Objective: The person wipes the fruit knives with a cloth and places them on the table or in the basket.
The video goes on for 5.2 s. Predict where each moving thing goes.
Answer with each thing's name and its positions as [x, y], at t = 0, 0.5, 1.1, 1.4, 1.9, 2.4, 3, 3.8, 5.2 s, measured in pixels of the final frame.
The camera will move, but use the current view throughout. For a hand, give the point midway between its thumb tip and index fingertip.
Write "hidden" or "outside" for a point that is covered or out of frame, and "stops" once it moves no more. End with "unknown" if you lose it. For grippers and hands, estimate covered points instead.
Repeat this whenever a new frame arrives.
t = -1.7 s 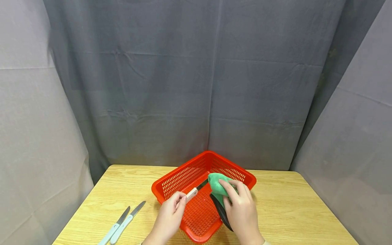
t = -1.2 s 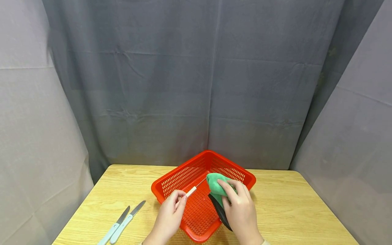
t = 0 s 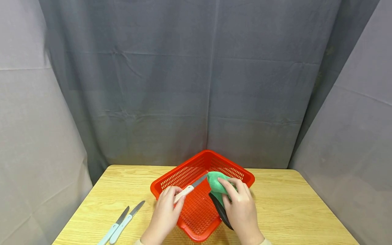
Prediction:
pink-handled fruit knife: [190, 189] [191, 185] [194, 191] [195, 194] [194, 197] [194, 197] [195, 199] [199, 198] [200, 198]
left hand: [190, 192] [192, 188] [196, 192] [197, 194] [197, 196] [197, 197] [197, 197] [199, 195] [159, 196]

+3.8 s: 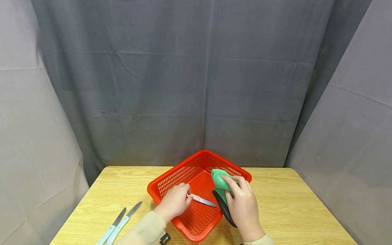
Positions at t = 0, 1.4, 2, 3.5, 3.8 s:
left hand: [196, 195] [156, 197] [139, 214] [128, 233] [128, 230]

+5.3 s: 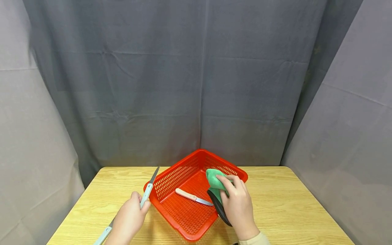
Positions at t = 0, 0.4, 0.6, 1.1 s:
light blue-handled fruit knife: [148, 191] [159, 188] [164, 187] hidden
left hand: [152, 201] [163, 199] [167, 197] unknown

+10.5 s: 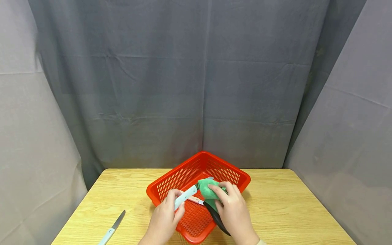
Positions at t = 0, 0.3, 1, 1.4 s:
green cloth with black edge: [210, 195] [214, 194] [217, 192] hidden
right hand: [217, 190] [221, 188] [224, 186] unknown

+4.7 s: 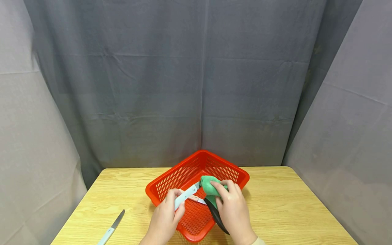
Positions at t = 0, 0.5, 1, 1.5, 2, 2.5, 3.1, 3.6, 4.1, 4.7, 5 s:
green cloth with black edge: [213, 193] [217, 191] [222, 188] [219, 188] [217, 189] [216, 190] [216, 190] [215, 191] [212, 193] [208, 195] [208, 195]
right hand: [219, 188] [224, 185] [230, 181] [227, 182] [225, 184] [224, 184] [223, 184] [222, 185] [220, 187] [215, 191] [215, 191]

